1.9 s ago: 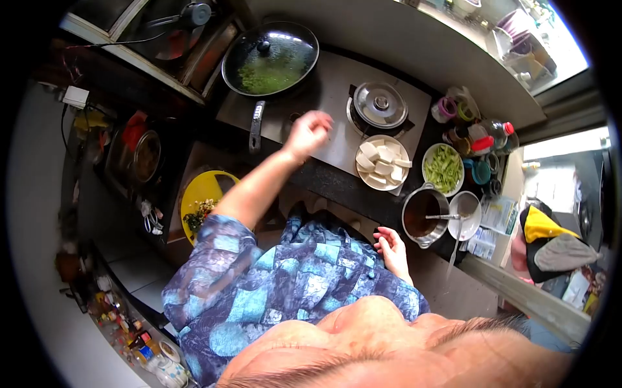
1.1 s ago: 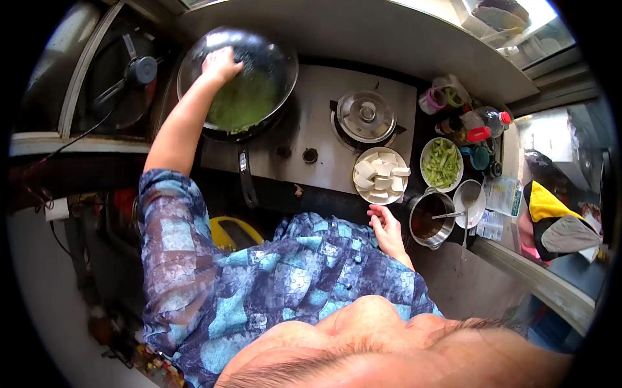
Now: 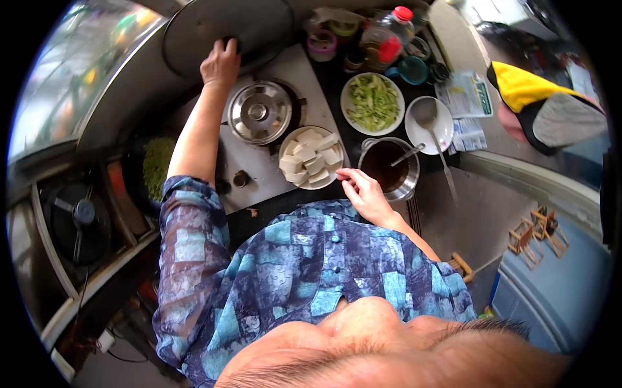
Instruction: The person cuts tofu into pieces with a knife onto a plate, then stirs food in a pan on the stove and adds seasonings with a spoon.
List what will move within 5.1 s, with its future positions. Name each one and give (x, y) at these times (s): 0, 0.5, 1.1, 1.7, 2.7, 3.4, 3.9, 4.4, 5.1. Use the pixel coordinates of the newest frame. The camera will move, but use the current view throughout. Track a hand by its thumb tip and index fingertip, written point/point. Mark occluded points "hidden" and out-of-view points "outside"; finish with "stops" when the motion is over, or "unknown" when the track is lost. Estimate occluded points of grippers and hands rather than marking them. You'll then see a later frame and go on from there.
white and blue seasoning packet: (468, 135) (468, 135) (468, 135) (468, 135) (472, 125) (462, 72) (440, 53) (436, 51) (437, 56)
left hand: (238, 55)/(235, 42) (250, 57)/(245, 47) (262, 138)/(260, 126) (265, 178)/(260, 166) (315, 160)/(317, 150) (301, 165)/(303, 152) (291, 170)/(291, 160) stops
right hand: (346, 183)/(341, 173) (446, 178)/(441, 181) (444, 114)/(442, 110) (429, 43)/(427, 44) (471, 130)/(468, 132) (476, 80)/(476, 84) (448, 43)/(451, 47) (437, 39)/(442, 40) (446, 53)/(449, 58)

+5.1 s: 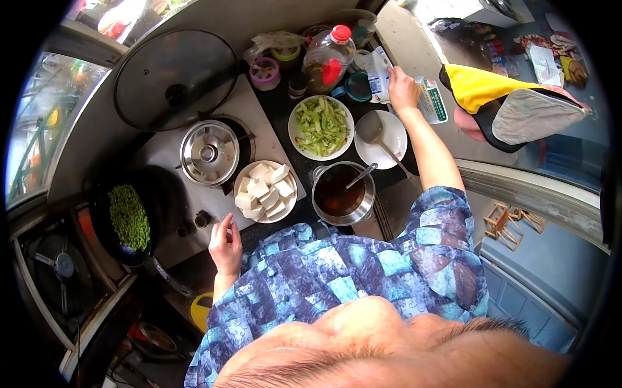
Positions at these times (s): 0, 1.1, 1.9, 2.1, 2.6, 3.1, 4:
white and blue seasoning packet: (379, 75) (431, 136) (437, 143) stops
small white spoon: hidden hidden hidden (363, 59) (368, 60) (368, 57) (339, 91)
left hand: (234, 224)/(231, 215) (257, 215)/(258, 203) (245, 225)/(244, 214) (242, 231)/(240, 220) (242, 226)/(240, 214) (244, 223)/(241, 213) (230, 236)/(227, 225)
right hand: (389, 69)/(393, 74) (437, 146)/(436, 142) (364, 63)/(364, 62) (365, 67)/(365, 66) (376, 61)/(371, 58) (375, 55)/(374, 54) (358, 90)/(354, 90)

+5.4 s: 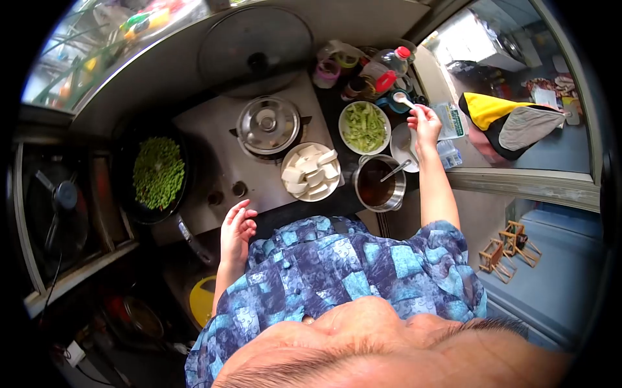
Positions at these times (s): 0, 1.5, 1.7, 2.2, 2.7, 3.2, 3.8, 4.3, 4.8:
metal spatula: (407, 147) (407, 147) (407, 147) (407, 147) (407, 147) (407, 147) (407, 147) (407, 147) (441, 175)
small beige spoon: hidden hidden hidden hidden (307, 75) (191, 145) (348, 68) hidden hidden
right hand: (417, 106)/(415, 104) (334, 70)/(336, 67) (334, 72)/(335, 68) (340, 64)/(344, 66) (322, 67)/(321, 73) (198, 137)/(201, 136) (342, 69)/(346, 69) (455, 198)/(452, 202) (474, 210)/(469, 203)

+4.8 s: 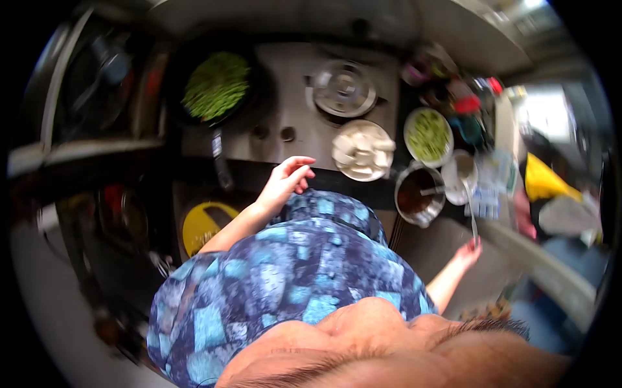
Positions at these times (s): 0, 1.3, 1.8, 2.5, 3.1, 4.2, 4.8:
black wok with green beans: (214, 83) (214, 97) (213, 98) (211, 97) (209, 99) (207, 100) (205, 102)
metal spatula: (469, 199) (274, 47) (215, 60) (195, 131) (217, 89) (187, 134) (211, 146)
left hand: (308, 167)/(314, 162) (251, 165)/(260, 159) stops
right hand: (482, 246)/(480, 238) (266, 16)/(266, 21) (213, 72)/(210, 71) (186, 136)/(186, 132) (227, 92)/(223, 90) (218, 133)/(206, 136) (263, 139)/(244, 143)

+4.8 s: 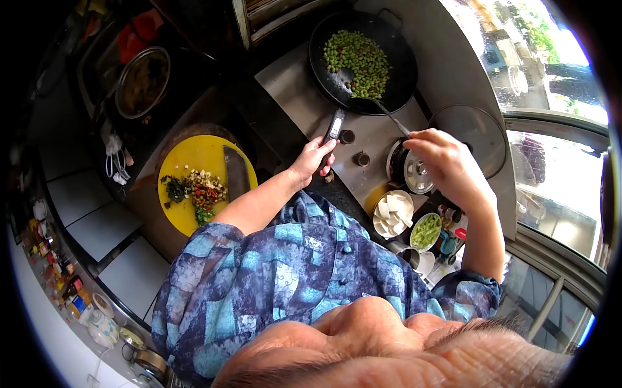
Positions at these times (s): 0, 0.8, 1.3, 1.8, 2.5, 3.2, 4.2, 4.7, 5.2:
black wok with green beans: (363, 63) (362, 63) (366, 59) (367, 50) stops
metal spatula: (387, 113) (398, 72) (399, 77) (393, 86) (381, 99) stops
left hand: (334, 141)/(338, 144) (334, 141)/(338, 144) (333, 138)/(336, 141) (313, 121)/(315, 117) (308, 106)/(310, 96) (319, 107)/(321, 96) unknown
right hand: (423, 154)/(410, 142) (424, 84)/(418, 78) (412, 115)/(409, 104) (388, 140)/(389, 123) (474, 181)/(471, 178) (477, 177)/(475, 175) (483, 194)/(480, 191) (474, 181)/(471, 181) (483, 192)/(480, 190)

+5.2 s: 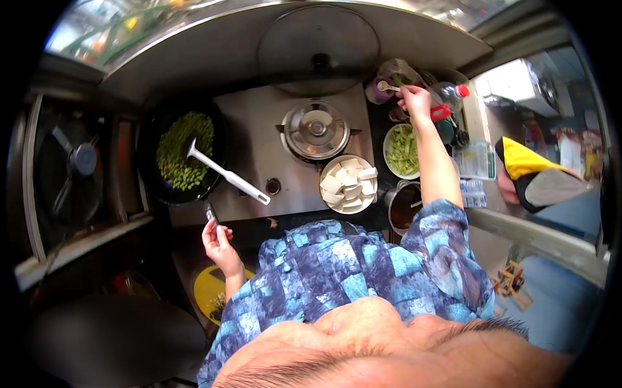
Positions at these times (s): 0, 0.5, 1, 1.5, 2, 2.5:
small beige spoon: (389, 87) (209, 109) (359, 95) (379, 99) hidden hidden
left hand: (219, 227)/(214, 219) (229, 245)/(223, 237) (229, 239)/(224, 232) (248, 276)/(243, 269) (258, 275)/(252, 268) (286, 293)/(279, 285)
right hand: (401, 87)/(398, 88) (221, 101)/(220, 103) (373, 100)/(371, 99) (377, 89)/(376, 90) (455, 160)/(452, 154) (433, 189)/(436, 184)

